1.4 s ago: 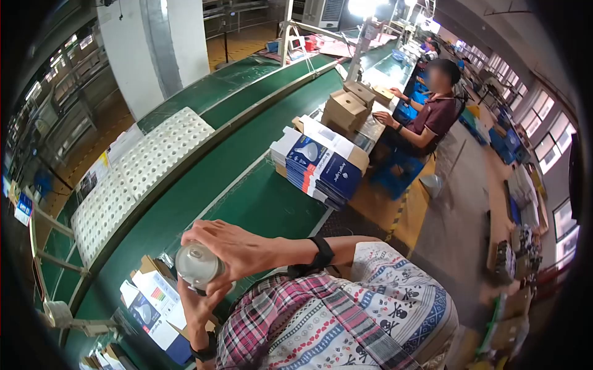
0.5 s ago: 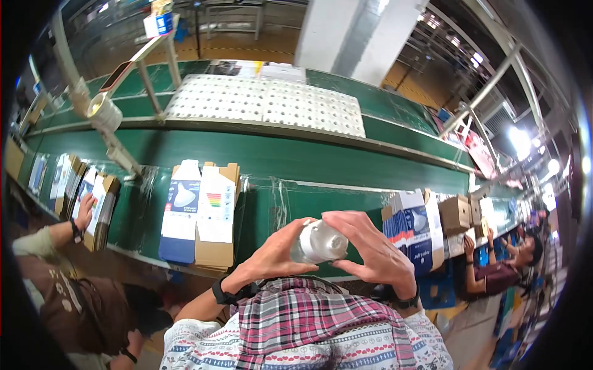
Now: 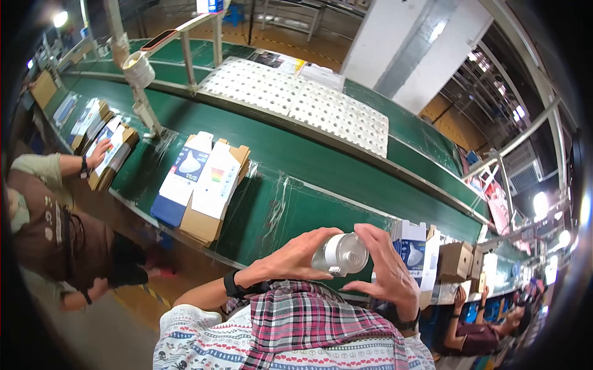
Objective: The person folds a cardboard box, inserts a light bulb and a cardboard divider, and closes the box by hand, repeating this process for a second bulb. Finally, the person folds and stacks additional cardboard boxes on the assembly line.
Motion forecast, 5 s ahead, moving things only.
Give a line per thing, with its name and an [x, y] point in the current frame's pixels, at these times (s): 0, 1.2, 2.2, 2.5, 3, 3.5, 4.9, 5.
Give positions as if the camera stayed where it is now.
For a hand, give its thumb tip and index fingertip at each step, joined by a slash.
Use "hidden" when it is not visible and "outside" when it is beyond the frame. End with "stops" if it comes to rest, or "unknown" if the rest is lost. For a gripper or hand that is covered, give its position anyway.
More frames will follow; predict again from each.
clear water bottle: [339, 255] [368, 261] [340, 242] [341, 242] [346, 240] [355, 251] [365, 264] [363, 263]
left hand: [330, 278]/[341, 233] [357, 282]/[363, 241] [333, 263]/[338, 223] [332, 265]/[340, 219] [336, 262]/[339, 209] [343, 279]/[350, 225] [351, 289]/[364, 233] [352, 285]/[368, 241]
right hand: [349, 280]/[358, 230] [378, 283]/[385, 240] [335, 261]/[350, 218] [338, 268]/[347, 217] [339, 261]/[355, 216] [351, 279]/[376, 230] [361, 285]/[383, 245] [357, 281]/[379, 242]

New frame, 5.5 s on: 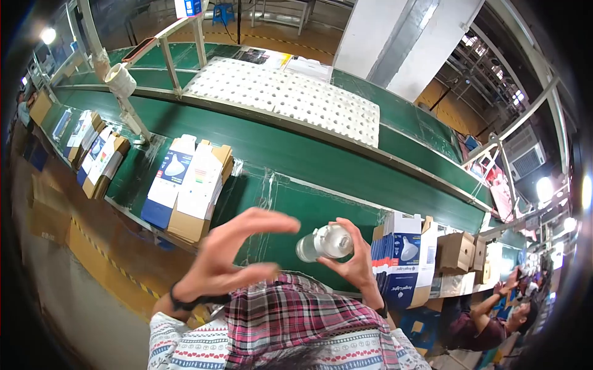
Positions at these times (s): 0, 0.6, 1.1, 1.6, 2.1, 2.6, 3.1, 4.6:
clear water bottle: [324, 243] [308, 244] [246, 232] [233, 210] [284, 152] [277, 83] [268, 76] [271, 80]
right hand: [320, 258]/[339, 220] [306, 262]/[315, 221] [235, 248]/[248, 209] [216, 224]/[235, 185] [274, 155]/[293, 128] [272, 82]/[286, 68] [263, 76]/[277, 63] [283, 189]/[282, 188]

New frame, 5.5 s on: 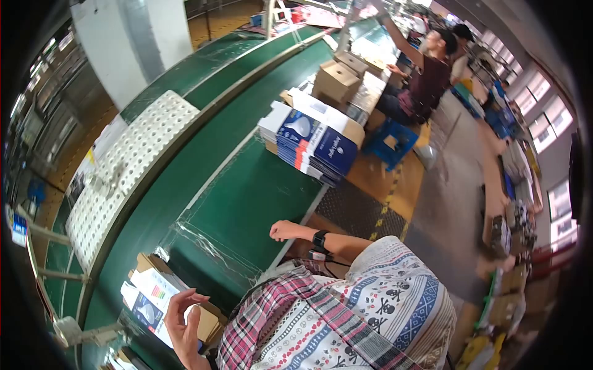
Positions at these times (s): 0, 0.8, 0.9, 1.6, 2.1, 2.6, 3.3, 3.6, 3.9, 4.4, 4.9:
left hand: [197, 308]/[193, 293] [240, 228]/[237, 219] [264, 202]/[260, 194] [320, 151]/[320, 142] [300, 178]/[301, 170] [287, 198]/[287, 187] [338, 185]/[348, 159] unknown
right hand: [272, 236]/[272, 237] [300, 131]/[301, 129] [302, 121]/[303, 116] [335, 136]/[335, 134] [338, 157]/[338, 157] [325, 167]/[322, 168] [307, 161]/[305, 160] unknown

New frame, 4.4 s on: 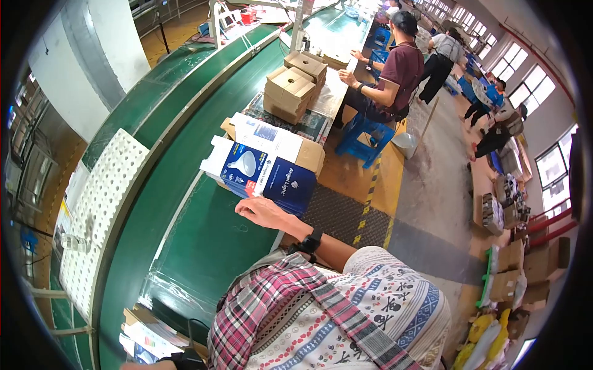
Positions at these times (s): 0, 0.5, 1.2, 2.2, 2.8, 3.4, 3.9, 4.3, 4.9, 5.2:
flat blue and white bulb carton: [266, 162] [266, 162] [266, 162] [266, 162] [266, 162] [264, 166] [255, 165] [262, 162] [239, 145] [217, 162]
right hand: [244, 212]/[241, 210] [240, 216]/[237, 215] [235, 206]/[233, 205] [250, 190]/[247, 188] [252, 172]/[249, 169] [262, 141]/[273, 129] [261, 143]/[273, 125] [267, 137]/[271, 132] [264, 116]/[256, 106] [237, 144]/[237, 123]

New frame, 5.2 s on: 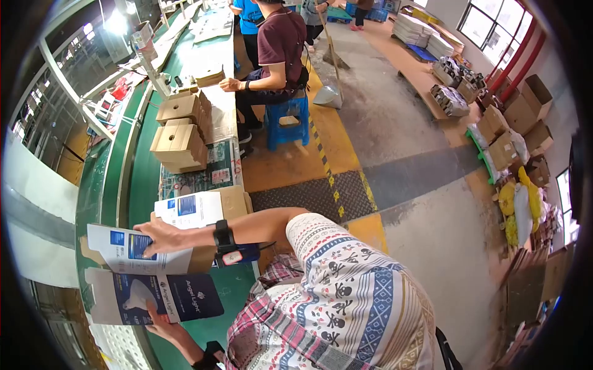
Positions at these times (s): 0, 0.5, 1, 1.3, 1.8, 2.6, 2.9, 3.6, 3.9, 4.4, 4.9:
flat blue and white bulb carton: [153, 273] [159, 342] outside outside stops
flat blue and white bulb carton: [199, 217] [199, 217] [199, 217] [199, 217] [199, 217] [203, 227] [197, 209] [198, 202] [190, 204] [190, 204] [195, 202]
stack of flat bulb cartons: [202, 227] [202, 227] [202, 227] [202, 227] [202, 227] [191, 227] [189, 210] [199, 206] [193, 208] stops
left hand: [147, 303]/[143, 298] outside outside outside outside [214, 260]/[211, 255] [212, 245]/[206, 237] [208, 261]/[204, 260] [218, 321]/[208, 324] [239, 352]/[235, 353] [196, 280]/[186, 278]
right hand: [148, 257]/[137, 237] [151, 314]/[147, 310] outside outside [189, 360]/[189, 355] [196, 206]/[195, 198] [193, 186]/[195, 183] [195, 180]/[197, 166] [178, 206]/[172, 197] [207, 280]/[203, 276] [181, 186]/[179, 173]

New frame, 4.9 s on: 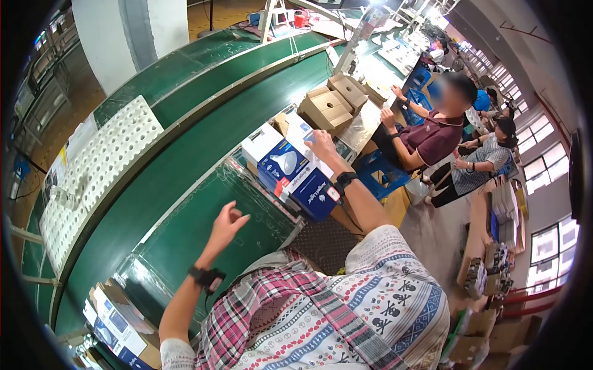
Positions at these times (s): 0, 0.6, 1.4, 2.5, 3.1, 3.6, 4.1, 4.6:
flat blue and white bulb carton: [119, 328] [119, 328] [119, 328] [119, 328] [119, 328] [123, 330] [130, 327] [135, 310]
flat blue and white bulb carton: [296, 165] [295, 165] [235, 162] [137, 263] [135, 250] [192, 226] [153, 249] [153, 249]
left hand: [245, 218]/[232, 205] [289, 179]/[267, 182] [213, 168]/[203, 158] [113, 264]/[110, 258] [111, 256]/[111, 250] [102, 333]/[97, 334] [109, 331]/[98, 333] [106, 327]/[97, 325]
right hand: [305, 145]/[312, 135] [311, 139]/[319, 133] [258, 148]/[256, 140] [161, 248]/[159, 246] [163, 229]/[160, 226] [197, 206]/[197, 205] [132, 307]/[138, 300] [132, 304]/[134, 303]

